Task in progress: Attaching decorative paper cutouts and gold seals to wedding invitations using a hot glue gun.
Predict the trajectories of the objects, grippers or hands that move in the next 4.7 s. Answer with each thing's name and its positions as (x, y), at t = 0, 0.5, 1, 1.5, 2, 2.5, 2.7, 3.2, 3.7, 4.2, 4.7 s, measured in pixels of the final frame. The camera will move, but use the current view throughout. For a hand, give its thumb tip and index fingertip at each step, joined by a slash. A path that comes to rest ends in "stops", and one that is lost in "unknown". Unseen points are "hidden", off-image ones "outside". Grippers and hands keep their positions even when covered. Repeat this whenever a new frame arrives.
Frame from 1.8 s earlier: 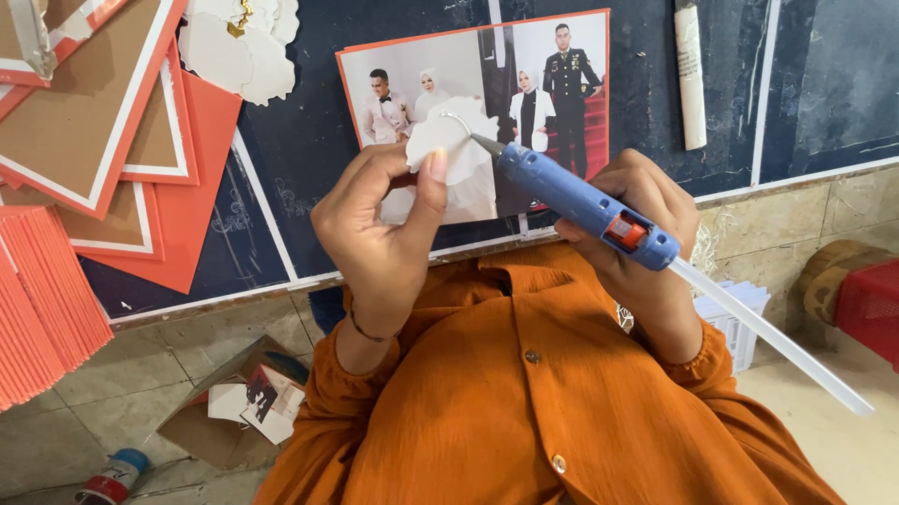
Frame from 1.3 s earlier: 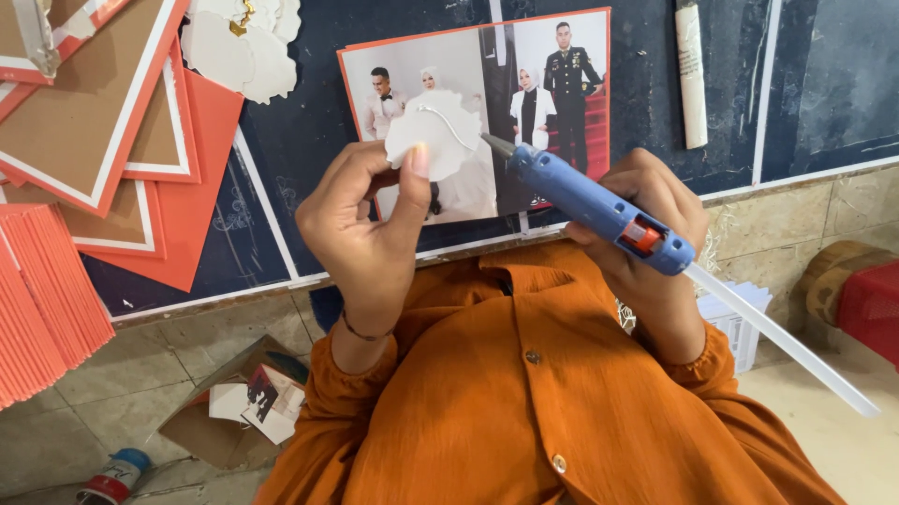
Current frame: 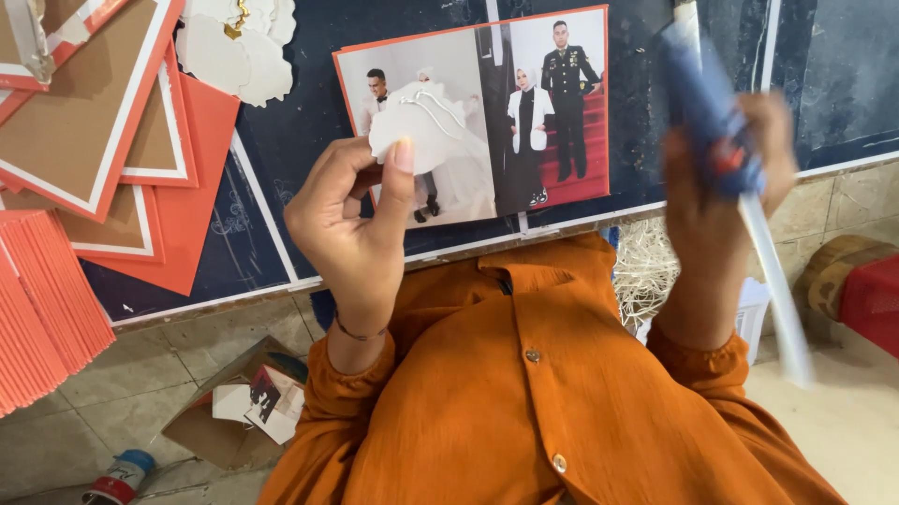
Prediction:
blue hot glue gun: (705, 109) (752, 44) stops
gold seal with white back: (417, 128) (434, 121) (442, 123) (499, 104) (487, 119) (489, 126) (487, 127) stops
left hand: (400, 150)/(398, 167) (425, 149)/(406, 160) (473, 169)/(446, 150) (462, 139)/(454, 139) (450, 131)/(443, 143) (459, 136)/(446, 160) (456, 139)/(449, 165) (458, 139)/(448, 164) (459, 140)/(445, 167) stops
right hand: (685, 119)/(709, 123) (774, 44)/(842, 6) (478, 148)/(482, 143) (533, 117)/(545, 111) (516, 131)/(532, 132) (514, 118)/(530, 127) (512, 119)/(528, 127) (513, 126)/(527, 131) stops

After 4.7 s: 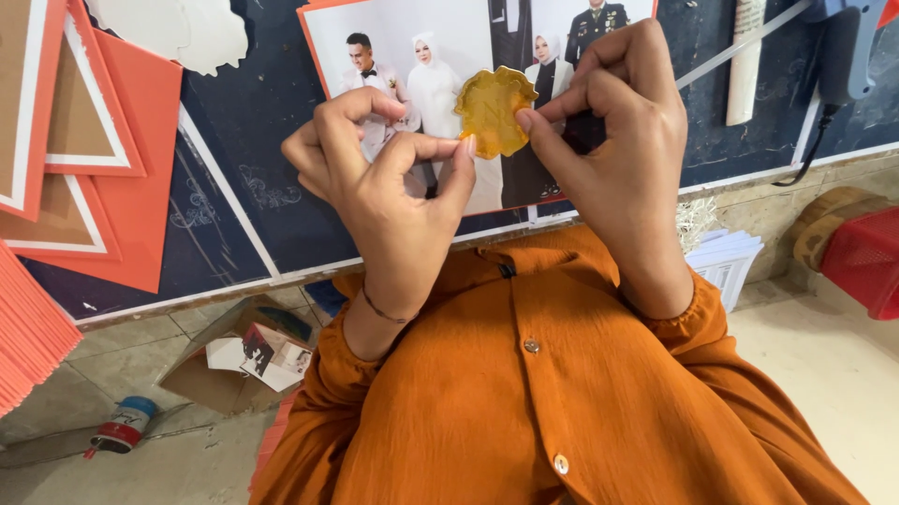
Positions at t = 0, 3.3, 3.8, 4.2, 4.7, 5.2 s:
gold seal with white back: (494, 112) (488, 121) (488, 121) (488, 121) (488, 121) (517, 107)
red-edged wedding photo invitation: (486, 100) (486, 100) (486, 100) (486, 100) (486, 100) (505, 86)
left hand: (464, 124)/(447, 162) outside/(479, 13) unknown
right hand: (521, 100)/(550, 116) (535, 280)/(520, 212) (468, 238)/(457, 112) (516, 350)/(473, 274) (584, 132)/(642, 91) (609, 108)/(643, 87)

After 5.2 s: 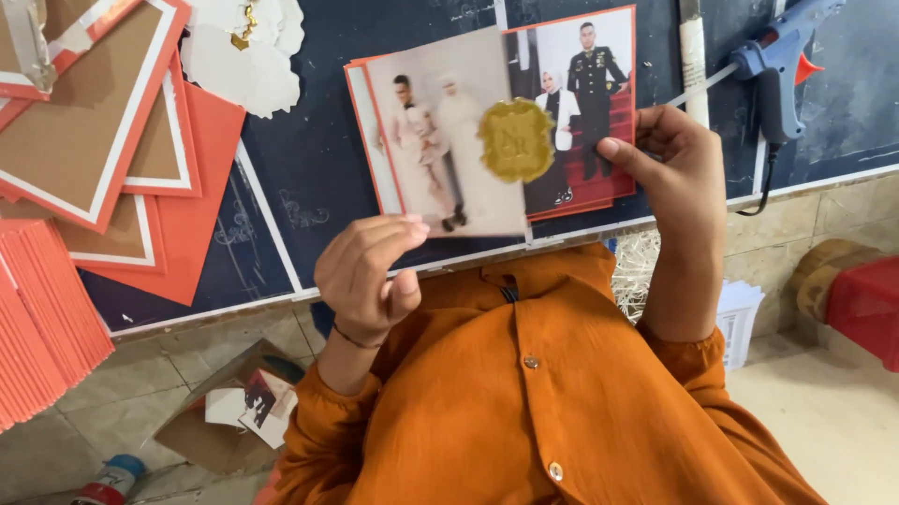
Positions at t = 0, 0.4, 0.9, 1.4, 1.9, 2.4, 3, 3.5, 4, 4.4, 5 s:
blue hot glue gun: (780, 53) (780, 53) (780, 53) (780, 53) (777, 77) (791, 198) (644, 182) (572, 195) (594, 251) (567, 252) (569, 239)
gold seal with white back: (515, 140) (601, 10) hidden hidden hidden hidden hidden hidden hidden hidden hidden
gold seal with white back: hidden hidden (263, 91) (261, 123) (395, 154) (508, 176) (523, 169) (527, 180) (454, 168) stops
red-edged wedding photo invitation: (506, 126) (575, 23) hidden hidden hidden hidden hidden hidden hidden hidden hidden
left hand: (414, 280)/(426, 235) (318, 188)/(317, 162) (293, 96)/(243, 74) (224, 147)/(233, 144) (390, 194)/(377, 183) (523, 220)/(516, 181) (529, 210)/(501, 201) (539, 237)/(527, 201) (438, 189)/(441, 194) (440, 194)/(436, 205) (436, 193)/(434, 203)
right hand: (593, 148)/(620, 132) (718, 30)/(736, 27) outside (742, 119)/(792, 102) (767, 91)/(803, 75) (689, 178)/(723, 154) (555, 188)/(582, 156) (526, 207)/(570, 176) (572, 236)/(575, 209) (535, 240)/(563, 225) (532, 230)/(573, 227)

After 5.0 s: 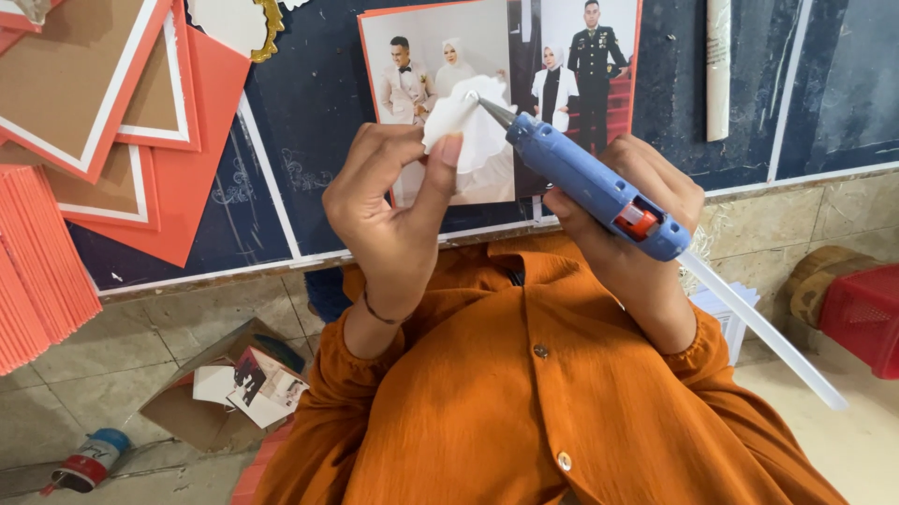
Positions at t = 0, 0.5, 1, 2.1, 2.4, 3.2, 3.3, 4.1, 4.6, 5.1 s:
blue hot glue gun: (594, 182) (587, 192) (607, 170) (828, 50) (820, 50) (789, 50) stops
gold seal with white back: (466, 122) (432, 99) (468, 121) (447, 100) (443, 102) (528, 80) (523, 85) (506, 104) (507, 112) (508, 116)
left hand: (450, 141)/(445, 155) (415, 123)/(409, 141) (453, 141)/(447, 154) (432, 135)/(432, 136) (446, 134)/(427, 144) (469, 108)/(458, 114) (474, 105)/(463, 111) (472, 109)/(464, 127) (469, 116)/(464, 134) (470, 120)/(465, 137)
right hand: (546, 189)/(588, 190) (547, 198)/(600, 214) (556, 178)/(601, 180) (793, 105)/(857, 52) unknown

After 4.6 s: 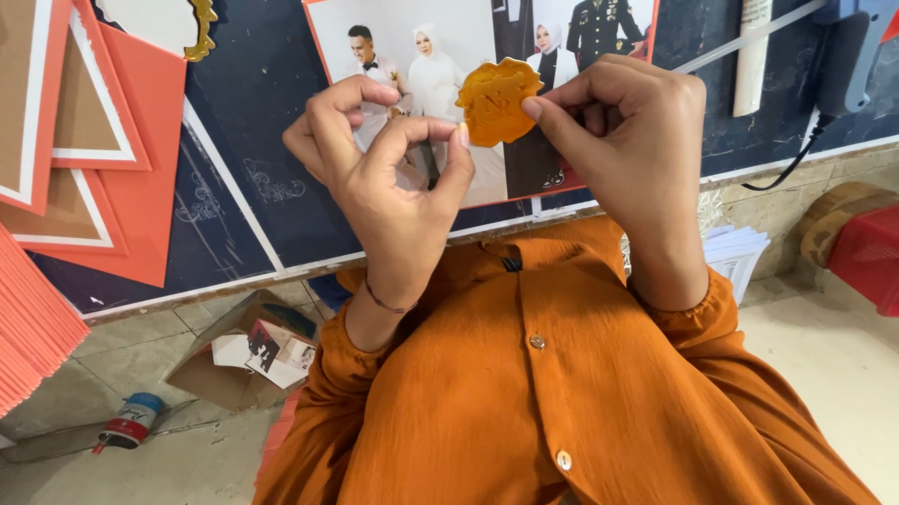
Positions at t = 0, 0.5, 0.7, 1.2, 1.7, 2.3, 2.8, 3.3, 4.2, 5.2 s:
gold seal with white back: (499, 101) (500, 105) (500, 105) (499, 108) (500, 107) (500, 108) (498, 106) (496, 104) hidden (536, 95)
red-edged wedding photo invitation: (492, 90) (492, 90) (492, 90) (492, 90) (492, 90) (492, 90) (492, 90) (492, 90) (492, 90) (526, 84)
left hand: (453, 116)/(448, 137) (454, 119)/(450, 139) (453, 119)/(448, 139) (452, 119)/(448, 139) (451, 119)/(447, 139) (451, 117)/(446, 141) (451, 117)/(447, 144) (469, 120)/(412, 131) unknown
right hand: (525, 95)/(554, 121) (524, 101)/(555, 121) (523, 101)/(556, 122) (521, 103)/(555, 126) (522, 101)/(553, 125) (523, 105)/(554, 130) (522, 108)/(562, 122) (519, 84)/(518, 92) (675, 81)/(688, 68) (674, 100)/(685, 104)

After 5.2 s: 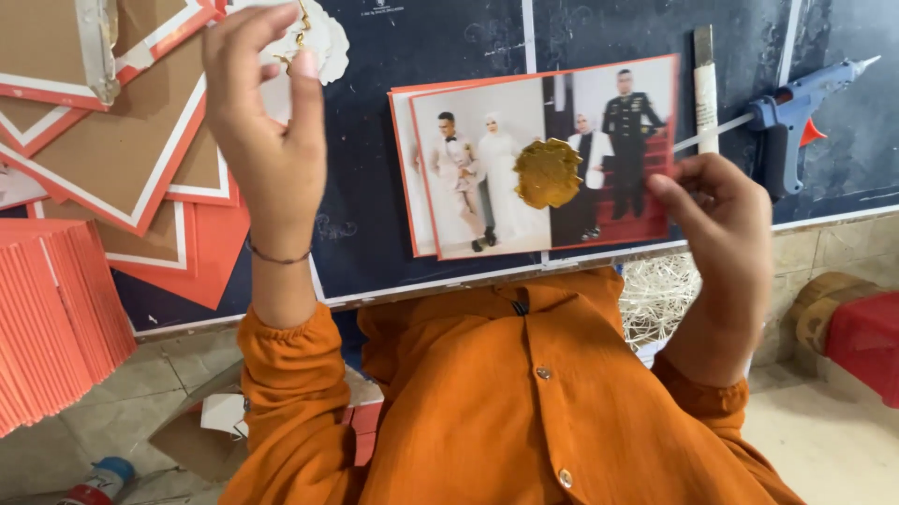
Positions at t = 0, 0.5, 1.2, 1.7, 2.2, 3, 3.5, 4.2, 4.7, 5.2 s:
blue hot glue gun: (794, 107) (794, 107) (794, 107) (794, 107) (794, 107) (784, 115) (834, 190) (718, 204) (726, 215) (640, 246)
gold seal with white back: hidden hidden hidden hidden hidden hidden (311, 76) (574, 260) (578, 226) (552, 215)
small bunch of white-backed gold seals: hidden hidden (282, 85) (328, 115) (335, 151) stops
stack of white-backed gold seals: (306, 45) (306, 45) (306, 45) (306, 45) (315, 62) (328, 87) (342, 99) stops
left hand: (298, 50)/(294, 18) (354, 62)/(351, 22) (308, 87)/(255, 55) (348, 100)/(312, 88) unknown

